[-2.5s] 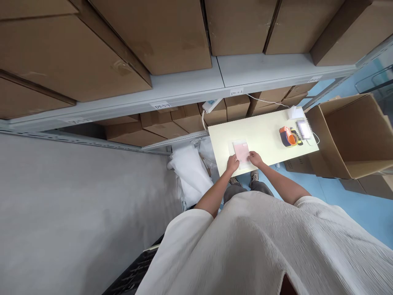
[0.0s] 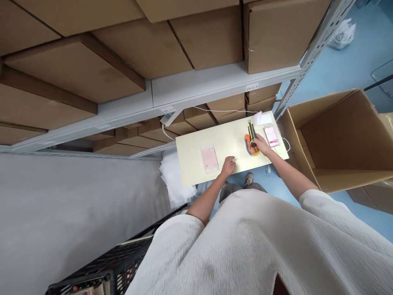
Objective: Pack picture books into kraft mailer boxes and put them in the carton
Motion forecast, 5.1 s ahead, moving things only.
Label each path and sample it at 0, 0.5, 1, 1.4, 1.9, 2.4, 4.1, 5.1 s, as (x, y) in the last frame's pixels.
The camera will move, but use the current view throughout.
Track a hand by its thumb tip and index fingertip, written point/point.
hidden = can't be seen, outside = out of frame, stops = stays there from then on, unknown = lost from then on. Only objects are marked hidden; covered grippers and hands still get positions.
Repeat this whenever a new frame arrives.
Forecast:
black and yellow utility knife: (252, 134) (222, 155) (201, 164) (195, 165) (195, 158) (197, 175) (235, 130) (221, 76)
left hand: (233, 163)/(236, 158) (217, 170)/(220, 164) (195, 174)/(198, 167) (191, 174)/(195, 167) (193, 174)/(196, 167) (193, 174)/(196, 166) (217, 165)/(219, 158) (218, 165)/(220, 159)
right hand: (251, 141)/(250, 136) (224, 157)/(225, 155) (206, 165)/(211, 168) (202, 167)/(203, 168) (200, 159)/(202, 160) (202, 177)/(204, 178) (238, 129)/(236, 128) (226, 83)/(221, 80)

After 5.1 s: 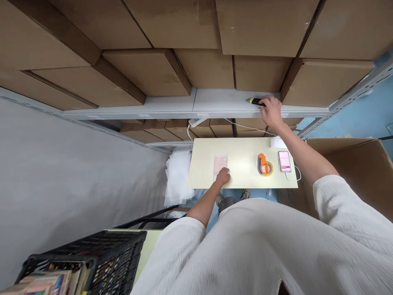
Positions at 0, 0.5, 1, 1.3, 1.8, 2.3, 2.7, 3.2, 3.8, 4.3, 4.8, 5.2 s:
pink picture book in translucent wrap: (220, 166) (220, 167) (220, 168) (220, 167) (215, 165) (205, 167) (206, 167) (201, 162) (198, 152) (197, 152) (201, 154) (201, 154)
left hand: (227, 176)/(230, 171) (219, 175)/(222, 168) (219, 179)/(218, 171) (217, 180)/(218, 168) (213, 173)/(216, 167) (202, 171)/(204, 165) (202, 174)/(203, 167) (202, 173)/(203, 164) (200, 164)/(202, 157) (200, 166)/(202, 159) (208, 168)/(211, 160) (224, 177)/(227, 168)
right hand: (261, 108)/(257, 104) (234, 168)/(231, 165) (227, 173)/(227, 170) (225, 173)/(226, 172) (219, 169)/(222, 169) (215, 170)/(215, 169) (214, 171)/(215, 168) (208, 165)/(210, 163) (203, 156)/(206, 153) (205, 158)/(205, 156) (221, 163)/(220, 160) (238, 173)/(237, 171)

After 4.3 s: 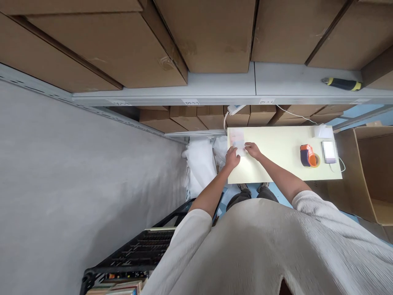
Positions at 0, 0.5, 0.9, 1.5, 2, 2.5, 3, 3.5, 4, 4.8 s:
left hand: (238, 156)/(238, 149) (252, 159)/(253, 150) (270, 167)/(271, 158) (273, 185)/(271, 175) (240, 250)/(233, 239) outside outside outside outside unknown
right hand: (244, 148)/(243, 146) (266, 153)/(263, 150) (286, 164)/(283, 162) (282, 175)/(279, 173) (238, 235)/(235, 233) outside outside outside outside unknown

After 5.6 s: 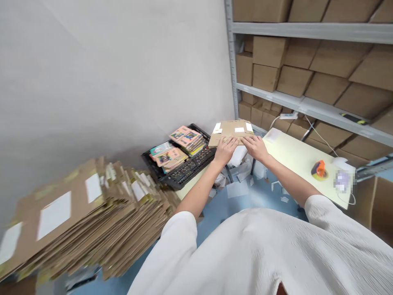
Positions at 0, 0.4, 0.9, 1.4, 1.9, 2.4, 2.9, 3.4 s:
kraft mailer box with white labels: (232, 133) (275, 138) (293, 143) (290, 148) (290, 150) (288, 152) (291, 152) (292, 152)
left hand: (234, 146)/(242, 140) (272, 148)/(279, 146) (287, 149)/(295, 150) (285, 151)/(288, 152) (284, 152)/(287, 153) (287, 162)/(288, 156) (288, 161)/(290, 155) (284, 159)/(288, 155)
right hand: (245, 144)/(239, 140) (282, 149)/(278, 144) (297, 153)/(294, 150) (292, 156)/(292, 154) (296, 154)/(294, 151) (297, 159)/(296, 154) (294, 160)/(298, 157) (295, 160)/(297, 160)

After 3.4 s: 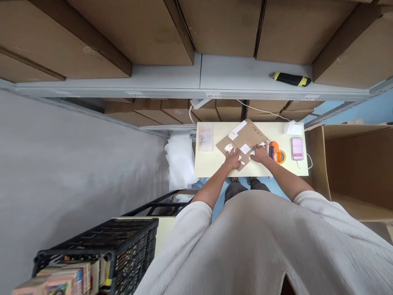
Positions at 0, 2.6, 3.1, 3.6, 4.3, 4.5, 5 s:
left hand: (240, 162)/(241, 150) (222, 134)/(219, 130) (220, 135)/(216, 127) (219, 134)/(219, 133) (219, 135)/(217, 136) (222, 138)/(221, 137) (224, 144)/(221, 134)
right hand: (251, 155)/(253, 149) (260, 141)/(264, 137) (264, 144)/(261, 143) (256, 143)/(260, 141) (257, 145)/(255, 133) (254, 147)/(255, 127) (253, 139)/(254, 133)

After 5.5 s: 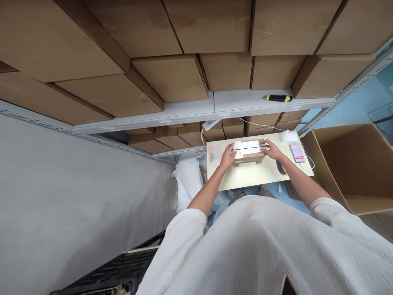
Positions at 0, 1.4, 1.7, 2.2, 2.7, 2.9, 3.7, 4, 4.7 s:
orange and blue tape dispenser: (282, 166) (286, 163) (284, 162) (282, 159) (267, 138) (260, 143) (265, 143) (265, 143) (256, 146)
left hand: (236, 151)/(235, 143) (253, 160)/(256, 156) (253, 158)/(256, 154) (255, 159)/(256, 153) (253, 158)/(256, 153) (248, 159)/(251, 154) (246, 149)/(246, 146) (255, 142)/(249, 141) (244, 149)/(235, 145)
right hand: (262, 150)/(261, 144) (276, 160)/(275, 158) (278, 168)/(282, 169) (280, 164)/(281, 165) (272, 138)/(270, 141) (264, 139)/(264, 143) (270, 151)/(269, 144) (270, 151)/(268, 144) (265, 151)/(263, 145)

